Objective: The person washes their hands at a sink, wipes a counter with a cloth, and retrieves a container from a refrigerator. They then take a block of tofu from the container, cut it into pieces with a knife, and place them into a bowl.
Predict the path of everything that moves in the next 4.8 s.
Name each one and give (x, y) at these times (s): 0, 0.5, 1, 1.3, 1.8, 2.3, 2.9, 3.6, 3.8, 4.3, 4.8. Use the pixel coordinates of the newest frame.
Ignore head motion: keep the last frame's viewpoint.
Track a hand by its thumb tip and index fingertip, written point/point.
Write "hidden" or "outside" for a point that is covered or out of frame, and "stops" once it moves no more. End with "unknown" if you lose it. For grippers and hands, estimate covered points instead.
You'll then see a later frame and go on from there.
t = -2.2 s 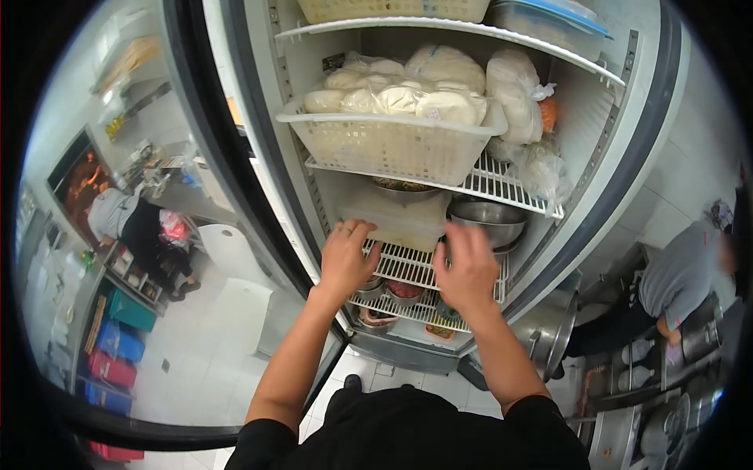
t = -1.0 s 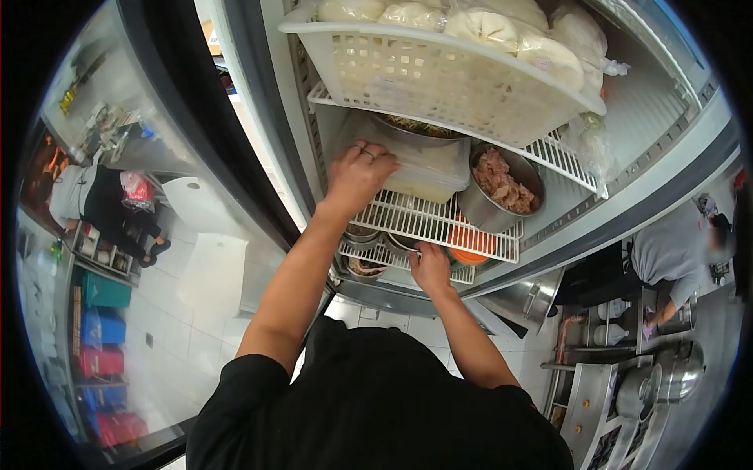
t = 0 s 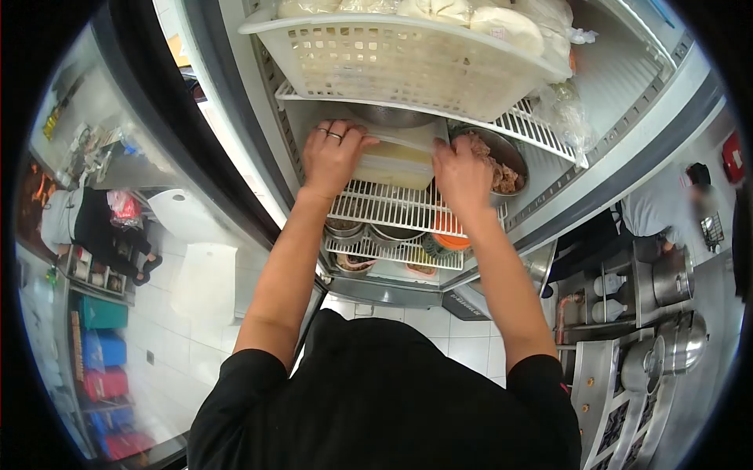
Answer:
translucent plastic container lid: (394, 133) (388, 127) (391, 145) (396, 142) (404, 133) (395, 130) (388, 128) (384, 116) (381, 115) (397, 118) (393, 127)
left hand: (372, 140)/(361, 135) (374, 139)/(365, 135) (383, 155)/(373, 149) (384, 157)/(374, 151) (384, 143)/(368, 137) (382, 133)/(347, 133) (365, 119)/(368, 116) (381, 119)/(372, 102) (377, 121)/(371, 106) (373, 127)/(366, 113) (345, 93)/(352, 86)
right hand: (441, 161)/(442, 151) (439, 143)/(449, 138) (449, 146)/(472, 135) (446, 126)/(481, 99) (513, 141)/(527, 124) (475, 169)/(498, 156) (373, 163)/(373, 145) (335, 141)/(340, 135) (352, 123)/(344, 130) (375, 108)/(368, 112) (337, 143)/(350, 136)

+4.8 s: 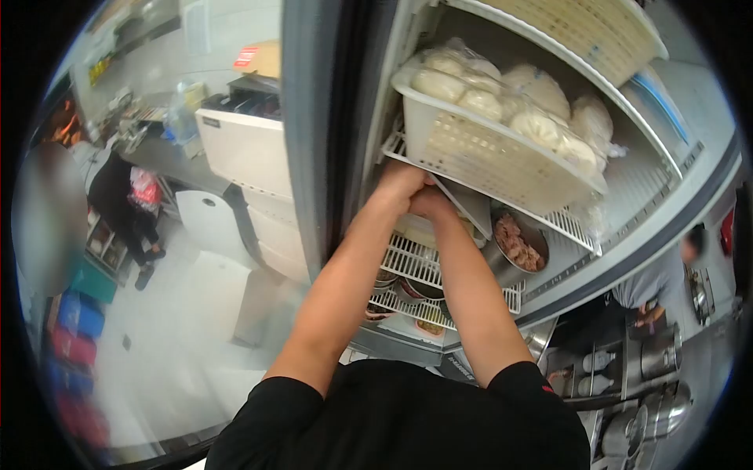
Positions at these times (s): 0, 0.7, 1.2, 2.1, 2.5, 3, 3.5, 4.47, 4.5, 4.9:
pale tofu block: hidden (420, 214) (446, 314) (420, 275) hidden hidden hidden hidden hidden hidden
left hand: (429, 164)/(434, 158) (427, 149)/(426, 142) (428, 147)/(428, 140) (422, 155)/(423, 144) (422, 156)/(424, 143) (417, 152)/(415, 141) (415, 155)/(416, 146) (428, 144)/(419, 133) (429, 144)/(419, 133) (433, 152)/(424, 140)
right hand: (400, 201)/(410, 198) (426, 240)/(425, 216) (457, 313)/(451, 310) (429, 286)/(431, 275) (419, 221)/(425, 212) (395, 200)/(405, 175) (394, 203)/(406, 182) (402, 175)/(417, 165) (404, 175)/(420, 165) (417, 211)/(409, 207)

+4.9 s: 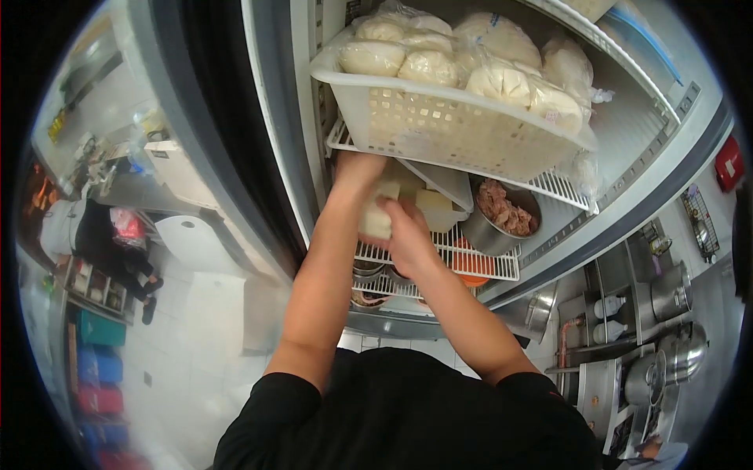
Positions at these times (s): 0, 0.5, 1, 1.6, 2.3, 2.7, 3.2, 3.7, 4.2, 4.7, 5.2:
translucent plastic container lid: (438, 180) (436, 179) (433, 178) (433, 181) (436, 181) (437, 178) (436, 177) (434, 179) (436, 180) (409, 187) (409, 187)
pale tofu block: (379, 214) (427, 285) (420, 253) hidden hidden hidden hidden hidden hidden (432, 252) (419, 249)
pale tofu block: hidden hidden hidden hidden hidden hidden hidden hidden (389, 197) (495, 290) (480, 325)
left hand: (388, 130)/(378, 118) (384, 126)/(373, 115) (379, 132)/(375, 119) (379, 129)/(374, 118) (381, 130)/(371, 116) (377, 136)/(370, 122) (376, 133)/(371, 122) (378, 132)/(374, 120) (381, 128)/(381, 120) (397, 255)/(378, 222) (411, 256)/(412, 256)
right hand: (383, 199)/(375, 194) (435, 281)/(434, 273) (411, 253)/(413, 243) (392, 289)/(390, 272) (359, 186)/(365, 162) (355, 190)/(363, 161) (356, 187)/(363, 160) (361, 191)/(366, 167) (396, 206)/(389, 183) (500, 292)/(507, 281) (490, 324)/(483, 320)

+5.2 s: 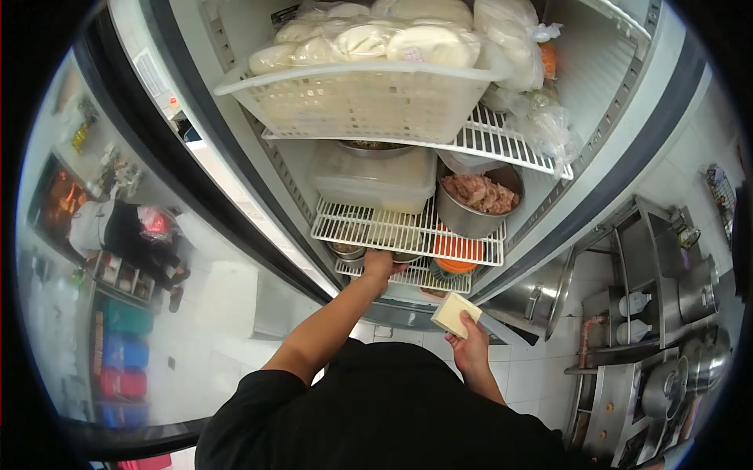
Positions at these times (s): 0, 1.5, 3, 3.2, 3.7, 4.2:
stainless steel bowl: (394, 244) (302, 469) (296, 421) (273, 410) (204, 407) (170, 423)
pale tofu block: hidden outside (292, 425) (266, 412) (192, 405) (156, 415)
pale tofu block: (394, 231) outside (298, 448) (268, 433) (191, 422) (156, 424)
pale tofu block: (455, 314) outside (278, 436) (252, 420) (184, 412) (155, 427)
glass refrigerator door: (153, 270) (154, 276) (412, 207) (412, 238) stops
left hand: (389, 239)/(392, 240) outside (297, 446)/(300, 443) (267, 432)/(271, 430) (193, 423)/(198, 421) (159, 430)/(166, 431)
right hand: (465, 313)/(461, 309) (210, 445)/(204, 441) (461, 368)/(464, 362) (461, 348)/(466, 345) (298, 372)/(295, 362) (218, 332)/(223, 329)

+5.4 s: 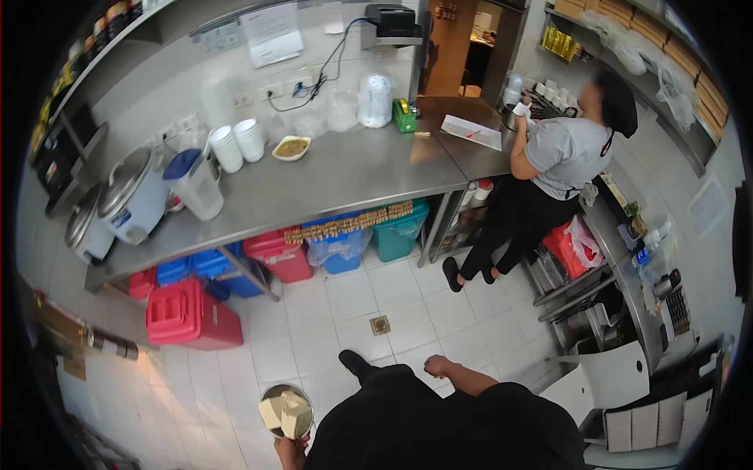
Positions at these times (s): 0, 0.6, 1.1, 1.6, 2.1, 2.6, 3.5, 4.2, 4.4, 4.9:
stainless steel bowl: (286, 412) (236, 381) (234, 321) (252, 284) (248, 276) (220, 343) (200, 416) (168, 465) outside outside
pale tofu block: hidden hidden hidden hidden hidden hidden (193, 415) (162, 466) outside outside
pale tofu block: (295, 419) (242, 391) (237, 328) (244, 306) (253, 284) (229, 350) (202, 406) (165, 454) outside outside
pale tofu block: (273, 412) (226, 379) (227, 320) (247, 280) (241, 273) (211, 347) (206, 429) outside outside outside
white paper order slip: (521, 110) (521, 110) (521, 110) (514, 115) (464, 89) (268, 136) (147, 386) (149, 433) (159, 453) outside
white paper order slip: hidden hidden hidden hidden hidden hidden hidden (162, 435) (175, 453) outside
left hand: (287, 427)/(287, 424) (238, 401)/(236, 398) (240, 332)/(248, 340) (274, 300)/(265, 303) (270, 288)/(266, 292) (225, 354)/(230, 351) (205, 415)/(212, 413) (171, 457)/(177, 464) outside outside
right hand: (427, 369)/(430, 373) (410, 246)/(418, 239) (487, 136)/(502, 129) (499, 130)/(511, 120) (455, 112)/(461, 101) (292, 168)/(288, 153) (153, 385)/(152, 387) (150, 432)/(156, 437) (162, 453)/(168, 457) outside

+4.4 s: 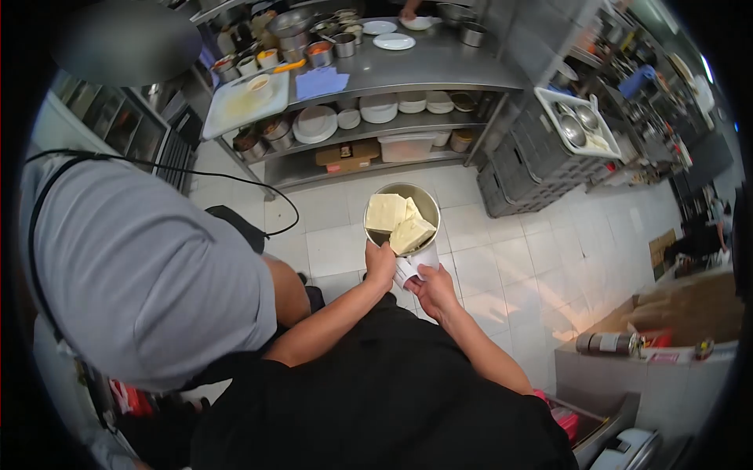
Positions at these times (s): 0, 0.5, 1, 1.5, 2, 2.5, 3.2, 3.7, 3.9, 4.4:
stainless steel bowl: (402, 219) (320, 171) (280, 162) (255, 132) (216, 118) (200, 147) (205, 170) (237, 139) (279, 118) (459, 135)
pale tofu block: (412, 210) (325, 162) (283, 152) (256, 123) (216, 110) (201, 140) (206, 163) (244, 132) (289, 114) (469, 139)
pale tofu block: (411, 234) (334, 178) (292, 165) (267, 130) (226, 116) (209, 148) (211, 174) (244, 145) (280, 129) (453, 144)
pale tofu block: (385, 213) (305, 172) (267, 167) (243, 139) (206, 125) (192, 154) (195, 177) (226, 140) (268, 116) (454, 123)
white paper order slip: (422, 263) (386, 171) (373, 141) (330, 117) (249, 110) (223, 47) outside outside outside hidden
white paper order slip: (405, 271) (343, 211) (310, 191) (286, 146) (254, 101) (216, 44) outside (303, 4) (411, 147) hidden
left hand: (389, 242)/(385, 228) (319, 191)/(313, 186) (284, 176)/(280, 176) (261, 141)/(258, 143) (220, 127)/(218, 130) (203, 152)/(203, 157) (206, 180)/(205, 183) (232, 151)/(232, 152) (269, 129)/(269, 129) (444, 133)/(443, 135)
right hand: (421, 265)/(419, 258) (383, 170)/(385, 170) (376, 129)/(381, 129) (317, 112)/(308, 114) (240, 96)/(240, 102) (205, 38)/(207, 43) outside outside/(312, 3) (410, 141)/(411, 155) (484, 324)/(481, 327)

